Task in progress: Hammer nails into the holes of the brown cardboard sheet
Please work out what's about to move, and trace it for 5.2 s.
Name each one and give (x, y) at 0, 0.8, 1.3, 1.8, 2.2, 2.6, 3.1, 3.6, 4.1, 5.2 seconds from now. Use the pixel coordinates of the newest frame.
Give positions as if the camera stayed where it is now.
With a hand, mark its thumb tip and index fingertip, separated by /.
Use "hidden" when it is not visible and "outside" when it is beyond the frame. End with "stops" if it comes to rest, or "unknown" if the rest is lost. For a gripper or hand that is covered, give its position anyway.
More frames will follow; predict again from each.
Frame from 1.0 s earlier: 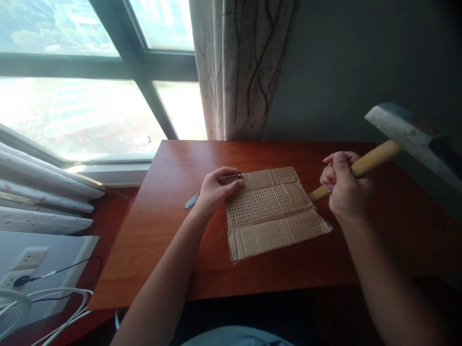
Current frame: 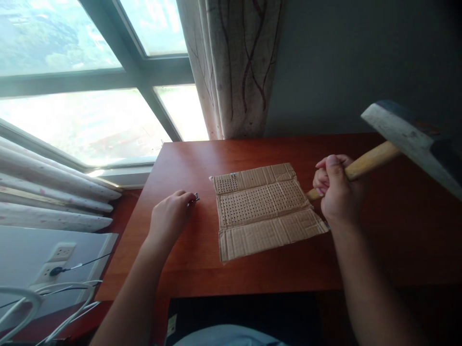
hammer with wooden handle: (377, 156) (388, 160) (388, 160) (387, 161) (387, 160) (388, 161) (388, 162) (388, 161) (387, 160) (242, 158)
small metal nail: hidden hidden (201, 194) (228, 165) (227, 168) (228, 168) (227, 169) (226, 168) (229, 171) (228, 172)
left hand: (194, 201)/(193, 205) (193, 203)/(193, 206) (200, 200)/(200, 198) (228, 170)/(228, 169) (228, 172)/(227, 171) (227, 173)/(228, 172) stops
right hand: (330, 156)/(323, 171) (336, 158)/(327, 173) (334, 157)/(327, 173) (333, 159)/(325, 173) (331, 159)/(325, 173) (329, 158)/(325, 173) (330, 158)/(326, 173) (331, 159)/(325, 173) (330, 159)/(325, 173) (254, 172)/(270, 183)

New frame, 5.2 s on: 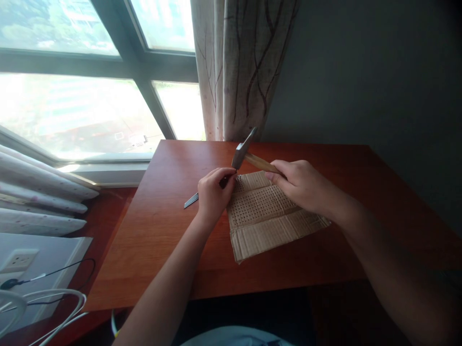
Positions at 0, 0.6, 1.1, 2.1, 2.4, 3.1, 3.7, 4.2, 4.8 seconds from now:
hammer with wooden handle: (254, 161) (253, 158) (258, 161) (255, 167) (258, 167) (255, 169) (254, 170) (335, 137) (386, 162)
left hand: (234, 176)/(237, 176) (234, 177)/(237, 177) (240, 182)/(238, 177) (245, 192)/(240, 181) (245, 192)/(240, 181) (246, 192)/(241, 180) (246, 192)/(241, 181) (245, 191)/(241, 181) (240, 179)/(236, 173)
right hand: (265, 174)/(280, 185) (264, 174)/(276, 185) (269, 176)/(276, 186) (269, 181)/(272, 188) (270, 181)/(274, 190) (267, 183)/(267, 189) (267, 184)/(267, 191) (315, 155)/(315, 157) (341, 157)/(335, 170)

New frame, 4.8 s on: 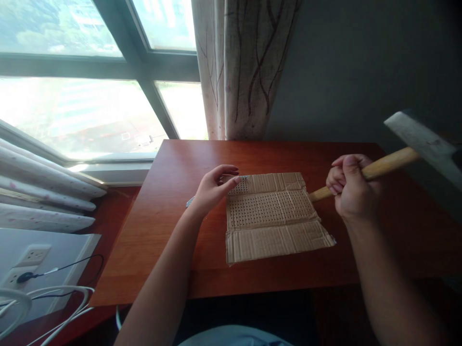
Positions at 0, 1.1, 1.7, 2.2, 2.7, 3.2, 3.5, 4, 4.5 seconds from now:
hammer with wooden handle: (396, 161) (386, 162) (390, 165) (389, 165) (387, 165) (390, 166) stops
small metal nail: hidden hidden hidden (224, 170) (237, 171) stops
left hand: (241, 179)/(238, 173) (194, 200)/(194, 202) (195, 203)/(195, 206) (229, 178)/(224, 175) (239, 174)/(236, 173) stops
right hand: (346, 156)/(340, 169) (346, 159)/(344, 185) stops

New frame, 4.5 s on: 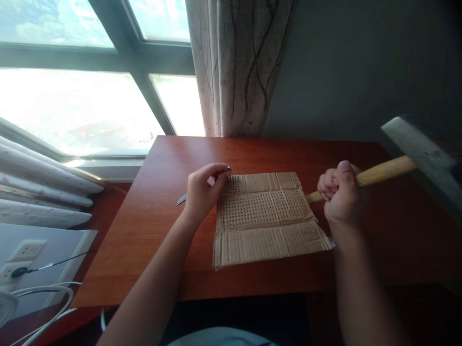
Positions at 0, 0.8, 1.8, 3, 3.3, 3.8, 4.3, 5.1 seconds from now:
hammer with wooden handle: (391, 168) (303, 153) (246, 159) (254, 156) (246, 162) (244, 165) (245, 168) (324, 135)
left hand: (229, 174)/(230, 172) (229, 175)/(231, 175) (228, 176)/(231, 177) (237, 187)/(234, 177) stops
right hand: (341, 162)/(341, 188) (294, 169)/(305, 178) (260, 174)/(277, 183) (266, 173)/(282, 185) (259, 177)/(274, 186) (257, 180)/(268, 189) (257, 182)/(266, 191) (302, 153)/(311, 166)

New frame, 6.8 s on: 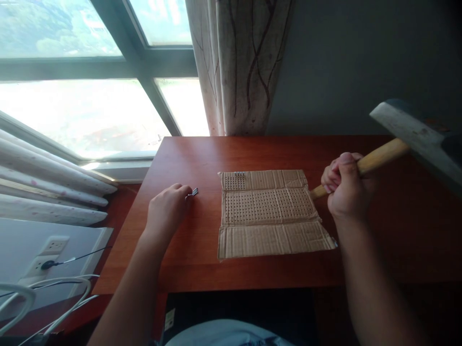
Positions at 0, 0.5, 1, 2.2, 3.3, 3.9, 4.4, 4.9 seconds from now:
hammer with wooden handle: (386, 153) (388, 154) (387, 154) (391, 154) (391, 154) (390, 155) (272, 154) (246, 154)
small metal nail: hidden hidden (211, 166) (231, 168) (231, 167) (231, 169) stops
left hand: (191, 196)/(190, 198) (194, 197)/(192, 201) (215, 173)/(211, 170) (234, 171)/(232, 169) (233, 171)/(231, 169) (233, 172)/(232, 171) stops
right hand: (339, 155)/(340, 175) (340, 155)/(340, 176) (340, 156)/(341, 176) (341, 157)/(340, 176) (340, 156)/(341, 177) (340, 156)/(340, 176) (275, 170)/(291, 177) (255, 165)/(278, 175)

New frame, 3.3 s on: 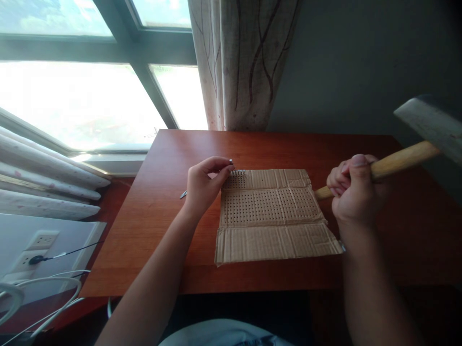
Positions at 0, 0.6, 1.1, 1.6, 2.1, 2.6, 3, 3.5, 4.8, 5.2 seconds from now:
hammer with wooden handle: (411, 156) (409, 157) (277, 152) (250, 151) (251, 152) (258, 151) (256, 147) (255, 149) (255, 157) (252, 158)
left hand: (233, 169)/(231, 166) (233, 169)/(232, 168) (232, 171)/(233, 169) (232, 170)/(234, 169) (231, 171)/(233, 171) (234, 181)/(234, 168) (239, 184)/(237, 171) (240, 184)/(237, 171) (228, 176)/(226, 171) (233, 182)/(231, 175)
right hand: (352, 156)/(351, 178) (351, 155)/(349, 177) (280, 169)/(297, 177) (259, 162)/(284, 174) (262, 166)/(281, 176) (269, 166)/(286, 178) (266, 163)/(286, 175) (264, 166)/(282, 176) (266, 171)/(277, 181) (262, 173)/(271, 181)

